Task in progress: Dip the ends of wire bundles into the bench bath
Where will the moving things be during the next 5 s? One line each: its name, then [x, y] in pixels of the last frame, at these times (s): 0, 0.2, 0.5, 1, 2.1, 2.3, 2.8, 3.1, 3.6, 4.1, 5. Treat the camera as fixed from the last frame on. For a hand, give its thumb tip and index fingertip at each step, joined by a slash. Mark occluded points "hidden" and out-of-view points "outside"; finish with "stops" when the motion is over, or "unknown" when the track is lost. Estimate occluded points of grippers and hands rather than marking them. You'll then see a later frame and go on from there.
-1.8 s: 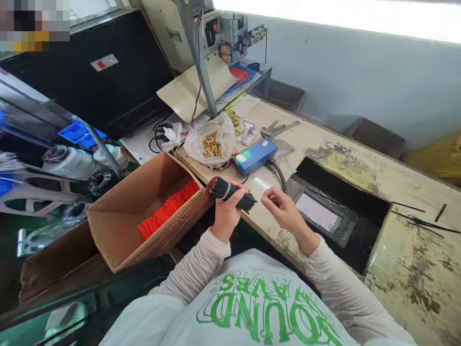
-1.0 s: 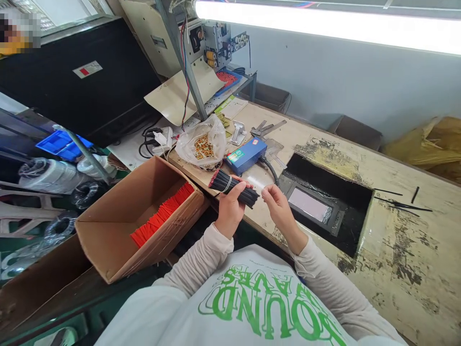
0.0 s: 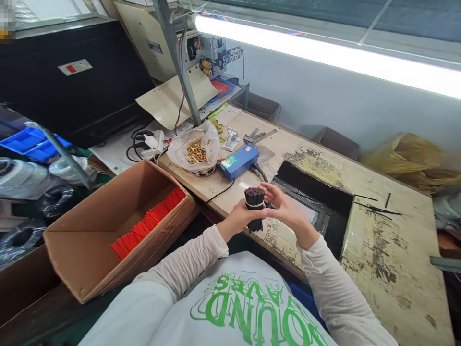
banded bundle of black wires: [255, 208] [267, 208] [274, 213] [290, 233] [297, 202] [297, 202] [297, 201] [304, 202] [312, 210] stops
left hand: [269, 214]/[265, 209] [275, 229]/[270, 223] [277, 234]/[271, 228] [289, 255]/[287, 248] [255, 219]/[256, 215] stops
right hand: [261, 212]/[260, 187] [268, 223]/[258, 186] [269, 226]/[264, 202] [287, 227]/[286, 231] [299, 199]/[302, 199] [298, 199]/[301, 199] [296, 198]/[299, 198] [303, 202]/[306, 205] [315, 207]/[316, 211] [315, 202]/[316, 203] [316, 201]/[317, 202]

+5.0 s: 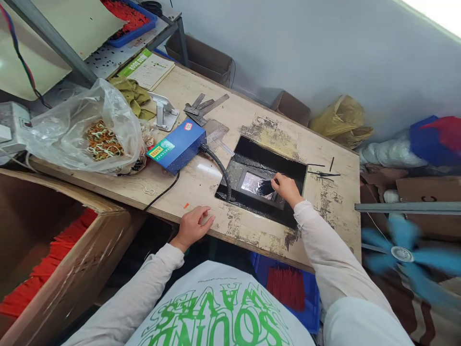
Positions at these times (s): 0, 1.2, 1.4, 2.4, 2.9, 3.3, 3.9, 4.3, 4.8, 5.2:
banded bundle of black wires: [270, 186] [238, 206] [234, 212] [243, 222] [246, 221] [246, 219] [238, 214] [235, 213] [238, 228] [238, 232]
left hand: [212, 216]/[211, 211] [247, 223]/[253, 201] [246, 222]/[245, 199] [265, 245]/[264, 225] [269, 244]/[265, 223] [263, 241]/[261, 227] [260, 240]/[252, 200] [259, 230]/[254, 211] [256, 234]/[253, 214] [257, 239]/[254, 221]
right hand: [274, 180]/[275, 180] [261, 209]/[258, 215] [253, 216]/[248, 222] [234, 240]/[231, 233] [236, 238]/[233, 237] [234, 237]/[232, 236] [230, 228]/[226, 224] [226, 229]/[223, 217] [256, 231]/[259, 214] [253, 228]/[248, 218]

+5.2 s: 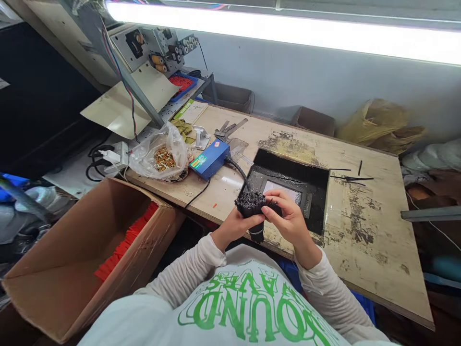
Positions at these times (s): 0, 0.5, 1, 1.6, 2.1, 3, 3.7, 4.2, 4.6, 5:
banded bundle of black wires: [253, 213] [252, 214] [249, 213] [251, 214] [252, 214] [250, 212] [281, 189] [279, 190] [282, 185] [285, 193]
left hand: [267, 217]/[267, 208] [266, 219]/[266, 206] [265, 226]/[267, 211] [269, 232]/[263, 224] [269, 231]/[262, 225] [265, 225]/[265, 209] [288, 199]/[285, 195] [283, 199]/[282, 194] [289, 195]/[287, 192] [298, 207]/[296, 198]
right hand: [264, 209]/[260, 202] [264, 210]/[259, 202] [276, 203]/[262, 198] [263, 207]/[261, 205] [264, 206]/[261, 206] [272, 201]/[270, 201] [331, 231]/[328, 231] [334, 233]/[329, 232] [334, 232]/[327, 231] [317, 217]/[311, 216]

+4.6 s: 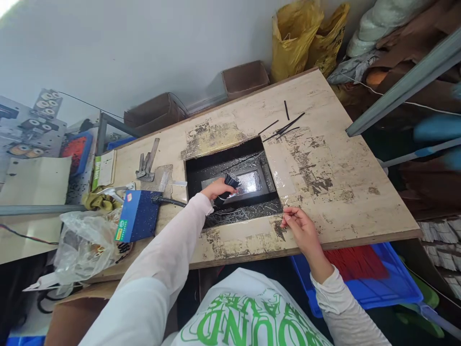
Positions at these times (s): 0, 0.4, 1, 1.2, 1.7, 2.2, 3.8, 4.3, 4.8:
banded bundle of black wires: [225, 188] [197, 227] [168, 287] [162, 297] [157, 301] [151, 302] [170, 285] [170, 266] [152, 283]
left hand: [237, 194]/[235, 191] [213, 239]/[216, 221] [178, 314]/[193, 268] [176, 319]/[190, 275] [162, 324]/[183, 284] [165, 326]/[178, 279] [173, 291]/[174, 283] [155, 299]/[154, 292] [143, 274]/[157, 258]
right hand: [285, 214]/[284, 212] [251, 222]/[252, 218] [168, 310]/[162, 273] [154, 320]/[154, 294] [153, 314]/[153, 299] [143, 320]/[144, 300] [166, 263]/[173, 255] [162, 273]/[170, 263] [156, 312]/[164, 288]

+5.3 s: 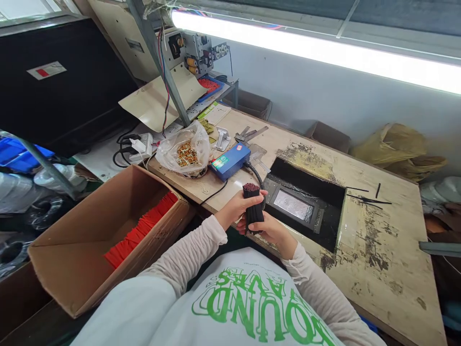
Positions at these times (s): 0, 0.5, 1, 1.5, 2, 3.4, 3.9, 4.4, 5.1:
banded bundle of black wires: [254, 208] [252, 209] [248, 209] [231, 201] [244, 205] [248, 204] [239, 199] [244, 205] [245, 196]
left hand: [262, 199]/[262, 197] [262, 213]/[267, 209] [256, 206]/[256, 204] [240, 197]/[238, 196] [254, 205]/[250, 201] [259, 207]/[259, 204] [252, 201]/[248, 197] [254, 209]/[251, 202] [258, 203]/[254, 199]
right hand: [249, 229]/[245, 219] [250, 229]/[250, 219] [247, 223]/[242, 212] [249, 218]/[250, 212] [240, 215]/[244, 196] [243, 225]/[243, 220] [251, 209]/[252, 201] [245, 214]/[246, 198] [248, 210]/[246, 201]

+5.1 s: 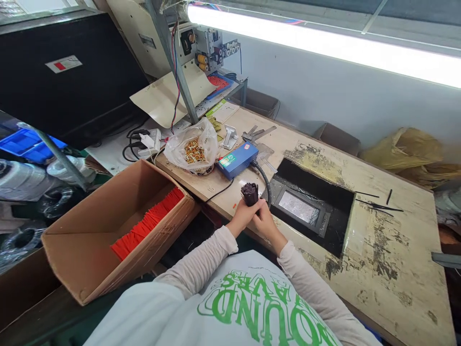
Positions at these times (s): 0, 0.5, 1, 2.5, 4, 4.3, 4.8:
banded bundle of black wires: [251, 196] [254, 207] [254, 209] [251, 202] [248, 199] [253, 206] [251, 206]
left hand: [265, 203]/[260, 199] [265, 210]/[267, 206] [263, 209]/[263, 205] [262, 206]/[259, 202] [261, 200]/[257, 198] [261, 209]/[259, 206] [260, 211]/[258, 206]
right hand: [253, 211]/[251, 201] [250, 228]/[247, 220] [251, 231]/[248, 223] [251, 213]/[253, 202] [251, 217]/[254, 199] [250, 215]/[251, 198] [258, 202]/[252, 194]

